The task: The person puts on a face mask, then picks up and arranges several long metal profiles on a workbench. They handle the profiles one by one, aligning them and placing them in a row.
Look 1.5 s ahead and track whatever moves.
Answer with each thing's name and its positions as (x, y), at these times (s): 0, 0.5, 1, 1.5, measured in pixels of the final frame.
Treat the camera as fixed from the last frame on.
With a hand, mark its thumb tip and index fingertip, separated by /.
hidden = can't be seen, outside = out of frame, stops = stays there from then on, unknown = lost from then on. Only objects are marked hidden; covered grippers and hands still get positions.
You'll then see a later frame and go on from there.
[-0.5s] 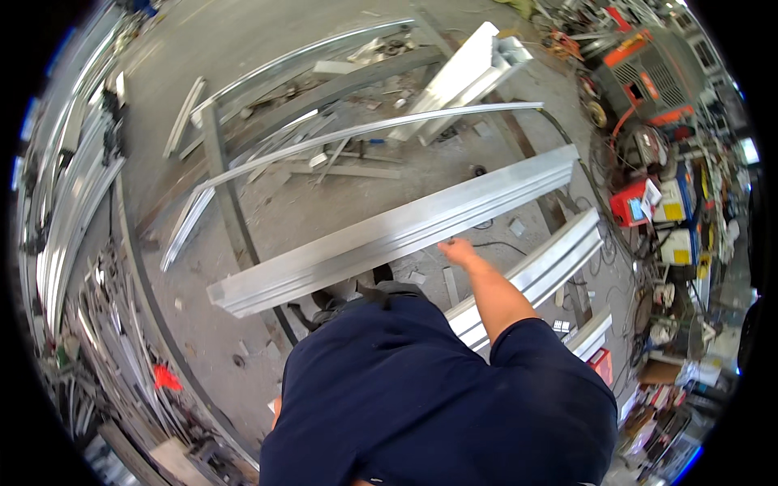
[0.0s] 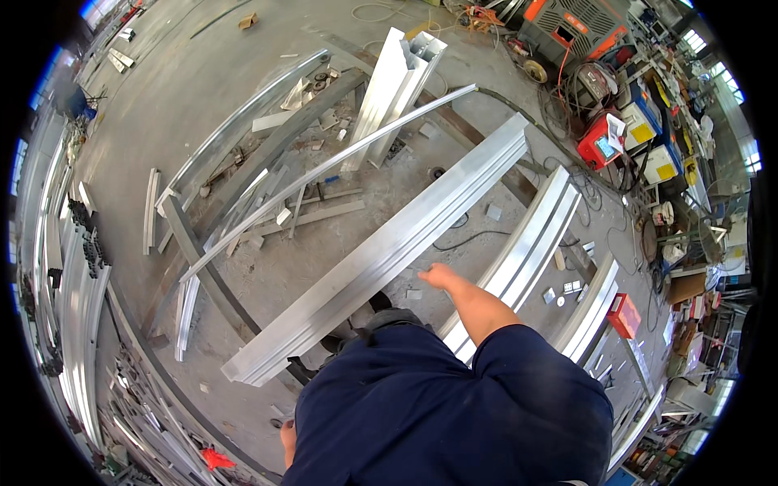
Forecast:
left hand: (295, 421)/(293, 421) (308, 423)/(306, 424) (291, 375)/(294, 379) (349, 373)/(348, 382)
right hand: (417, 274)/(429, 274) (420, 277)/(432, 278) (410, 278)/(421, 257) (381, 280)/(367, 246)

